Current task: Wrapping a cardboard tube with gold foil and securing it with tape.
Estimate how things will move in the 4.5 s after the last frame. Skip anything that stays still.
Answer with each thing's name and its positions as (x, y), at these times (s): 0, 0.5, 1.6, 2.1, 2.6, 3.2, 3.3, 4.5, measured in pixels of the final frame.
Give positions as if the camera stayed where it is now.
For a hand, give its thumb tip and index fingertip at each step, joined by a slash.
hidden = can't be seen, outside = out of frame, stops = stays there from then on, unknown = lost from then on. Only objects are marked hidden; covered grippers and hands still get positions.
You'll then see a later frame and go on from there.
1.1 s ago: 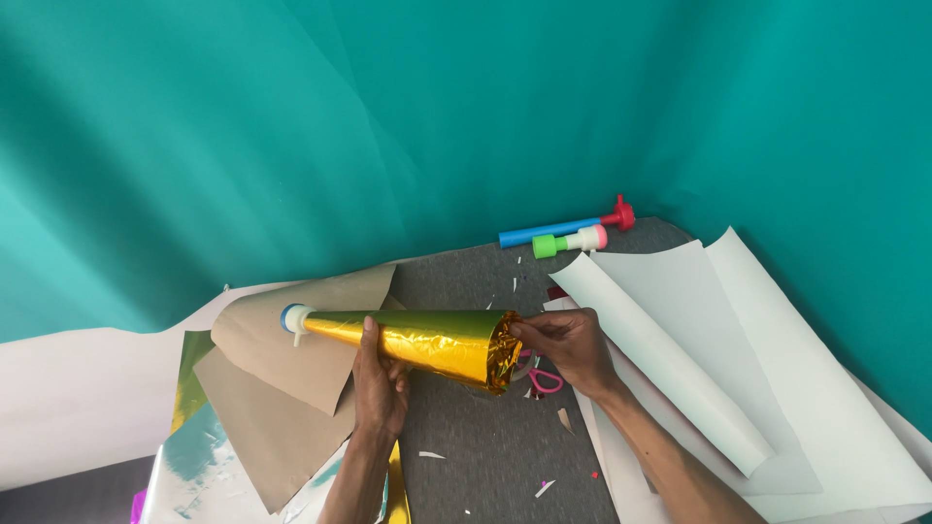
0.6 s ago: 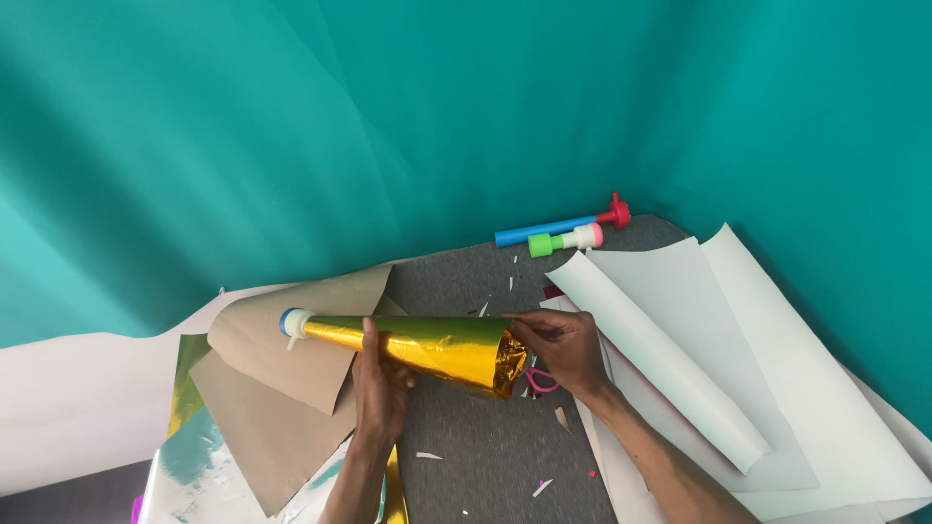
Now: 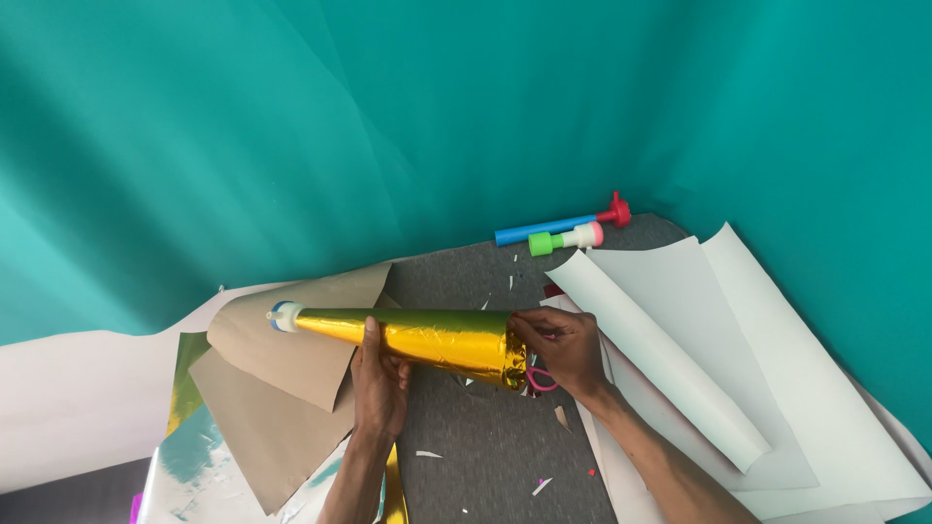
left hand: (371, 326)/(394, 327) (371, 326)/(403, 334) (382, 326)/(403, 326) (382, 327)/(401, 330) (385, 323)/(410, 331) (369, 324)/(396, 326) (368, 324)/(395, 326) (382, 322)/(413, 336)
right hand: (512, 326)/(510, 314) (509, 329)/(505, 320) (513, 327)/(505, 331) (512, 329)/(502, 309) (511, 329)/(505, 320) (511, 321)/(491, 313) (510, 321)/(491, 318) (510, 329)/(508, 346)

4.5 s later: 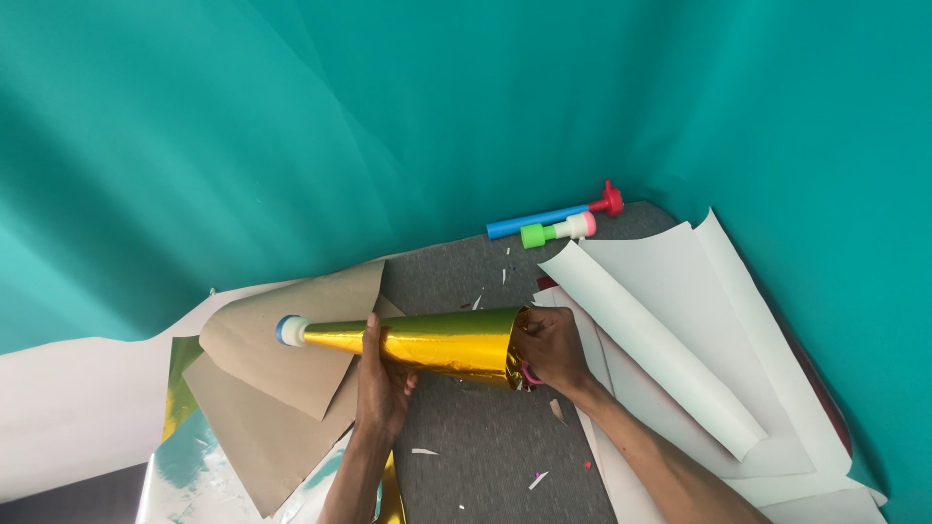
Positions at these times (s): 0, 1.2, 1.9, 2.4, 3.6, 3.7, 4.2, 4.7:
gold foil-wrapped cone horn: (417, 342) (412, 338) (409, 335) (422, 341) (426, 360) (427, 362) (430, 363) (422, 344)
left hand: (373, 322)/(406, 334) (367, 319)/(399, 332) (369, 322)/(391, 323) (411, 344)/(424, 328) (444, 375)/(436, 332) (445, 377)/(435, 333) (451, 380)/(438, 335) (423, 357)/(426, 316)
right hand: (503, 325)/(502, 342) (493, 328)/(475, 303) (506, 313)/(485, 315) (568, 300)/(534, 248) (573, 271)/(533, 238) (572, 272)/(535, 236) (579, 273)/(537, 235) (569, 285)/(527, 244)

